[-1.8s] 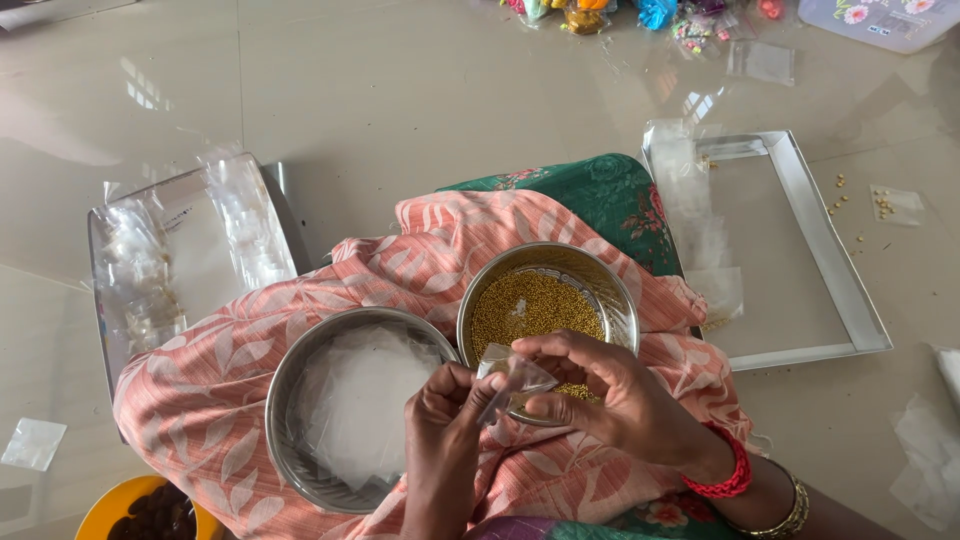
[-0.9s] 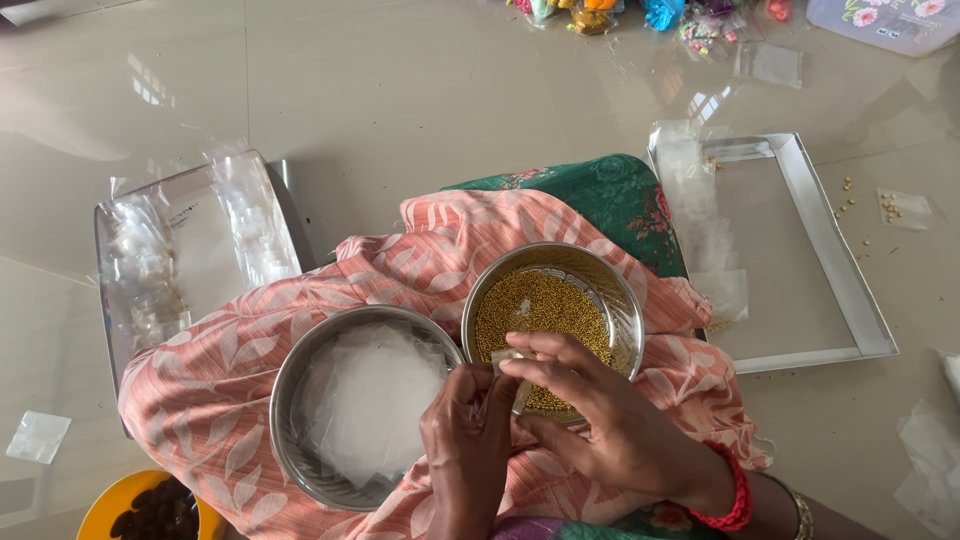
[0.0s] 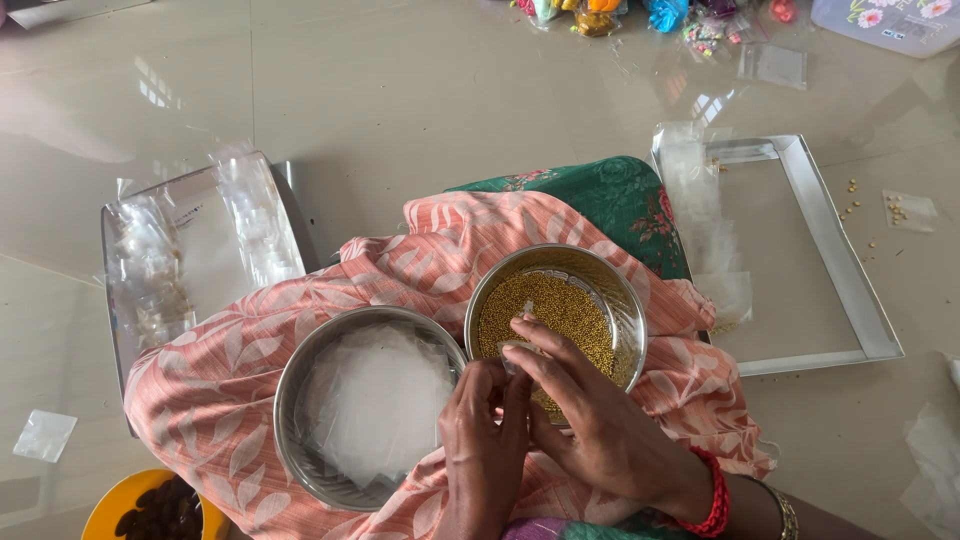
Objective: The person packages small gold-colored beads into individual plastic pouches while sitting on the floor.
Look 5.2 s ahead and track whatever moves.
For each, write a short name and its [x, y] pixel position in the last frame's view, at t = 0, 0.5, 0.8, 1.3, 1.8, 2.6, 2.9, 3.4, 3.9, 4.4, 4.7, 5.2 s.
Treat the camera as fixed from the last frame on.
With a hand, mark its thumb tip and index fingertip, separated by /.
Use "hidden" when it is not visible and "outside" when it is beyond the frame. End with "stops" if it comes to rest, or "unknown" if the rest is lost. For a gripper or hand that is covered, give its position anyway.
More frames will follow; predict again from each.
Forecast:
small clear plastic pouch: [514, 368] [520, 356] [537, 354] [537, 356] [525, 348] [540, 371] [539, 368] [532, 365] [533, 364] [532, 372] [528, 371] [520, 364]
left hand: [527, 375]/[514, 386] [537, 373]/[521, 359] [538, 381]/[518, 336] [542, 403]/[538, 369] [528, 387]/[528, 363] [540, 402]/[545, 370] [534, 395]/[539, 359] [516, 390]/[523, 352] [514, 389]/[523, 351] [517, 388]/[525, 359] [510, 371]/[523, 346] [504, 369]/[514, 342]
right hand: [528, 417]/[507, 349] [549, 392]/[527, 334] [560, 366]/[545, 322] [562, 371]/[546, 328] [556, 388]/[540, 346] [552, 384]/[540, 347] [553, 386]/[539, 349] [563, 420]/[541, 388] [561, 419]/[535, 376] [555, 421]/[536, 396] [557, 402]/[530, 375] [566, 386]/[568, 349]

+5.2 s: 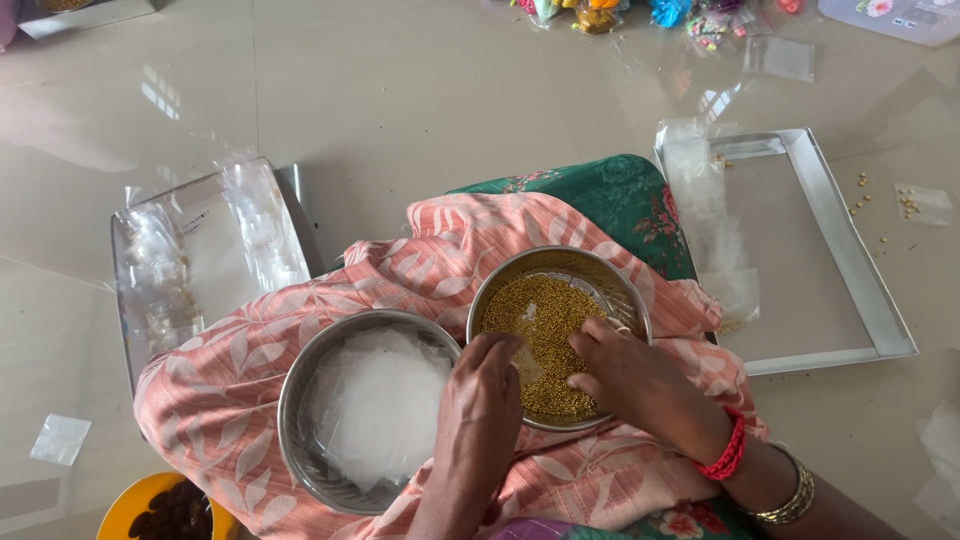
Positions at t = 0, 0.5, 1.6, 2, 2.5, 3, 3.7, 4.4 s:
small clear plastic pouch: [525, 361] [539, 367] [553, 365] [560, 366] [558, 365] [559, 365] [555, 360] [548, 358]
left hand: [509, 366]/[518, 339] [523, 378]/[533, 346] [541, 376]/[549, 354] [553, 376]/[556, 359] [552, 375]/[551, 363] [552, 375]/[553, 358] [541, 366]/[545, 341] [553, 355]/[543, 329]
right hand: [572, 383]/[574, 346] [582, 368]/[577, 358] [566, 362]/[548, 354] [570, 361]/[560, 347] [562, 357]/[560, 350] [564, 360]/[561, 354] [602, 375]/[557, 335] [583, 382]/[578, 367]

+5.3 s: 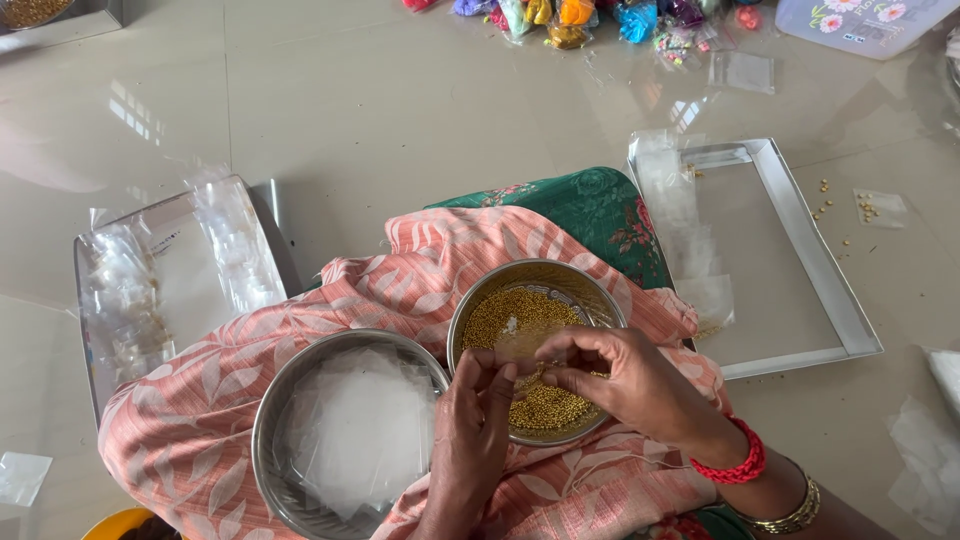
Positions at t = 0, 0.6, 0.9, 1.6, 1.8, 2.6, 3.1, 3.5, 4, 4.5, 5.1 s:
small clear plastic pouch: [521, 351] [523, 354] [513, 363] [512, 366] [511, 370] [540, 382] [761, 289] [722, 332] [712, 350] stops
left hand: [509, 369]/[513, 367] [524, 376]/[527, 368] [529, 375]/[509, 351] [526, 375]/[507, 355] [518, 370]/[499, 349] [535, 379]/[536, 372] [496, 371]/[493, 355] [449, 402]/[450, 388] [368, 443]/[362, 424] [362, 426]/[332, 389] [354, 414]/[347, 400]
right hand: [550, 379]/[539, 362] [546, 381]/[537, 370] [547, 383]/[544, 371] [542, 387]/[539, 371] [543, 387]/[539, 373] [540, 399]/[537, 369] [727, 276]/[716, 266] [729, 339]/[719, 335] [739, 310]/[756, 296] [696, 272]/[691, 262] [556, 364]/[544, 343]

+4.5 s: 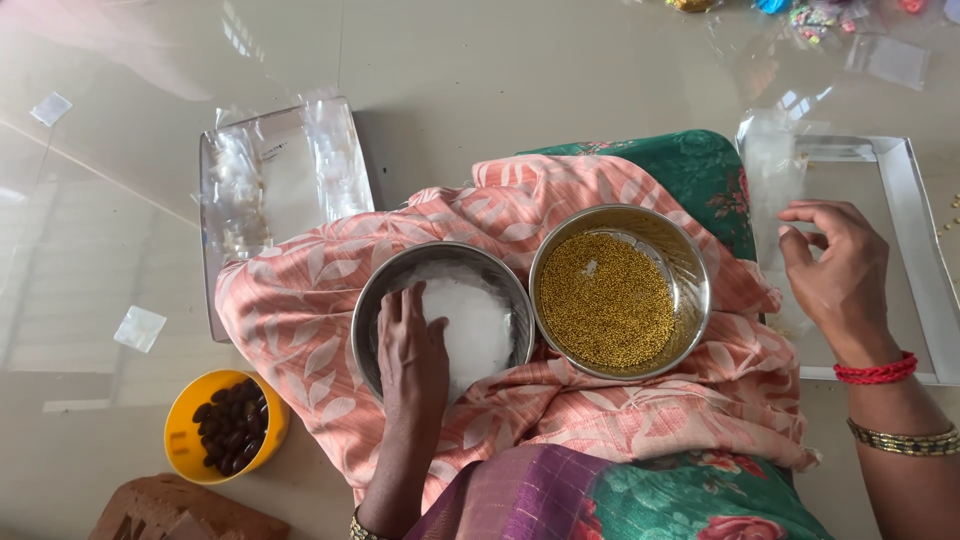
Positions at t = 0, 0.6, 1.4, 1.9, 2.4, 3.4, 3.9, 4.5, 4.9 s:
small clear plastic pouch: hidden [457, 291] [558, 304] [564, 300] [563, 311] [564, 323] [587, 330] [574, 307] [588, 310]
left hand: [441, 322]/[421, 284] [446, 298]/[441, 286] [545, 324]/[531, 296] [545, 318]/[528, 292] [542, 313]/[523, 290] [587, 323]/[557, 285] [570, 331]/[579, 317] [556, 305]/[571, 284] [571, 310]/[584, 288]
right hand: [787, 227]/[783, 217] [636, 284]/[625, 265] [580, 325]/[583, 311] [597, 300]/[588, 270] [592, 341]/[575, 300] [594, 324]/[605, 317] [594, 324]/[605, 323] [625, 327]/[615, 305] [621, 332]/[608, 322]

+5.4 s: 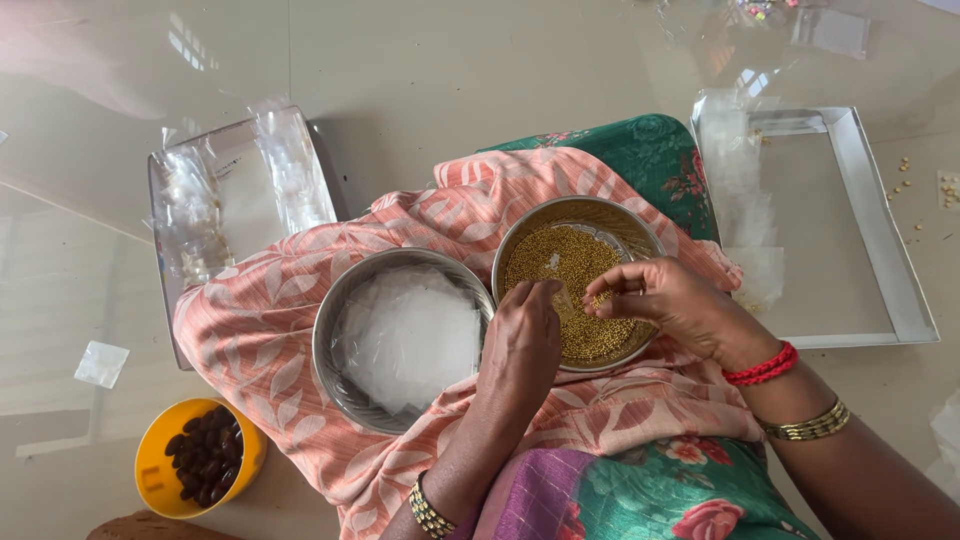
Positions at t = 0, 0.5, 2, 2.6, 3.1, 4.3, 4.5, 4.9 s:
small clear plastic pouch: [561, 305] [569, 304] [568, 299] [622, 265] [742, 277] hidden hidden hidden
left hand: [549, 306]/[557, 282] [557, 316]/[562, 288] [552, 298]/[558, 276] [553, 272]/[552, 261] [485, 307]/[487, 292] [451, 355]/[420, 309] [412, 328]/[402, 314] [399, 320]/[388, 305]
right hand: [600, 308]/[588, 298] [598, 294]/[582, 289] [607, 298]/[592, 270] [632, 268]/[619, 255] [755, 299]/[749, 295] [736, 223]/[734, 218] [729, 227]/[726, 217] [656, 248]/[651, 231]

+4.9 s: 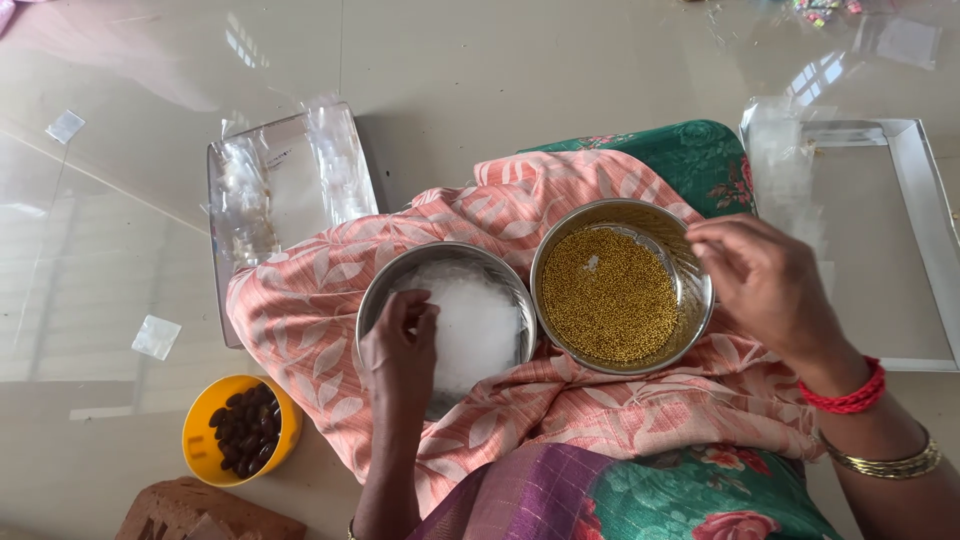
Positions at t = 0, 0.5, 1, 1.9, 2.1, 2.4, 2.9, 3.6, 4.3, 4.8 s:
small clear plastic pouch: hidden [460, 326] [505, 309] [553, 292] [558, 287] [560, 293] [563, 293] [579, 310] [591, 305] [572, 296]
left hand: [434, 308]/[424, 293] [455, 315]/[451, 316] [470, 300]/[476, 308] [577, 338]/[542, 286] [558, 331]/[540, 283] [529, 327]/[530, 304] [547, 326]/[542, 293] [549, 324]/[553, 295] [577, 311]/[583, 285] [547, 291]/[560, 266]
right hand: [699, 247]/[695, 229] [653, 280]/[647, 262] [560, 331]/[541, 291] [574, 308]/[576, 290] [571, 306]/[578, 278] [563, 316]/[577, 251] [571, 306]/[573, 271] [573, 336]/[571, 270] [595, 309]/[601, 287] [601, 311]/[593, 288]

